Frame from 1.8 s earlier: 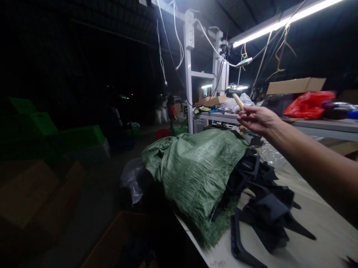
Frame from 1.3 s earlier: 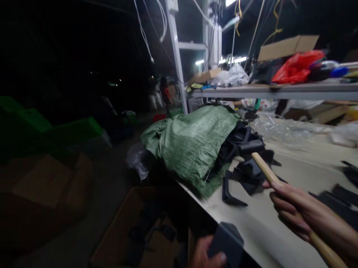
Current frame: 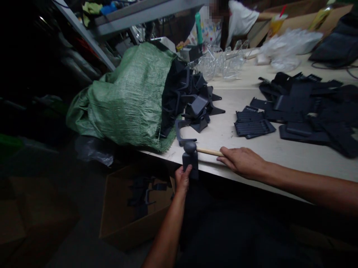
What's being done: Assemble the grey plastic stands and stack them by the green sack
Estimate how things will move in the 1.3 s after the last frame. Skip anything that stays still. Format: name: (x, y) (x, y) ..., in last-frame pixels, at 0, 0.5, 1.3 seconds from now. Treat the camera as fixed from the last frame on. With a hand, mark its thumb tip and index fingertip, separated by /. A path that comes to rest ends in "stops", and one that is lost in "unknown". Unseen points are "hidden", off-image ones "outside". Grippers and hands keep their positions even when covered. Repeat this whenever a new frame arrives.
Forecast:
rubber mallet with wooden handle: (206, 151) (212, 138) (239, 152)
assembled grey plastic stand: (191, 164) (190, 160) (176, 177)
left hand: (191, 165)/(192, 167) (189, 164)/(191, 166) (170, 172)/(176, 173)
right hand: (219, 159)/(224, 159) (222, 150)/(228, 152) (249, 158)/(248, 153)

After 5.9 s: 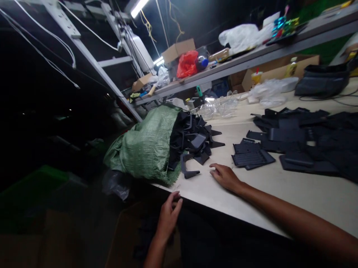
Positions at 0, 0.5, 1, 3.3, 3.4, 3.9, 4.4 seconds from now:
grey U-shaped plastic bracket: (186, 169) (195, 168) (206, 165) (190, 250) (189, 249) (189, 227) (195, 214)
left hand: (180, 199)/(180, 192) (186, 175)/(190, 164) (191, 165)/(196, 155) (171, 222)/(196, 229) (169, 222)/(193, 226) (168, 213)/(184, 209) (170, 197)/(187, 191)
right hand: (212, 172)/(209, 167) (217, 169)/(214, 167) (216, 164)/(217, 166) unknown

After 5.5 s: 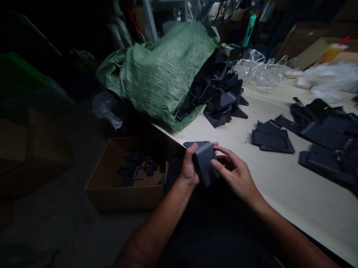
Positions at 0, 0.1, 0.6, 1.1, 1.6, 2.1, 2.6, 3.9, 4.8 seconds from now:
grey U-shaped plastic bracket: (204, 161) (206, 162) (202, 171) (208, 180) (211, 185) (189, 169) (204, 153) (194, 164) (188, 166)
flat grey plastic plate: (214, 168) (216, 170) (210, 184) (214, 192) (214, 188) (204, 160) (200, 174) (203, 181) (201, 153)
left hand: (193, 142)/(208, 143) (198, 146)/(213, 144) (196, 147)/(198, 153) (213, 170)/(207, 174) (205, 161)/(197, 173) (188, 156)/(190, 163) (184, 150)/(196, 156) (192, 154)/(195, 154) (183, 149)/(181, 162)
right hand: (208, 167)/(210, 150) (213, 158)/(212, 149) (203, 174)/(202, 162) (206, 183)/(210, 181) (215, 168)/(218, 178) (225, 143)/(226, 147) (207, 171)/(203, 175) (211, 172)/(206, 178) (229, 149)/(224, 149)

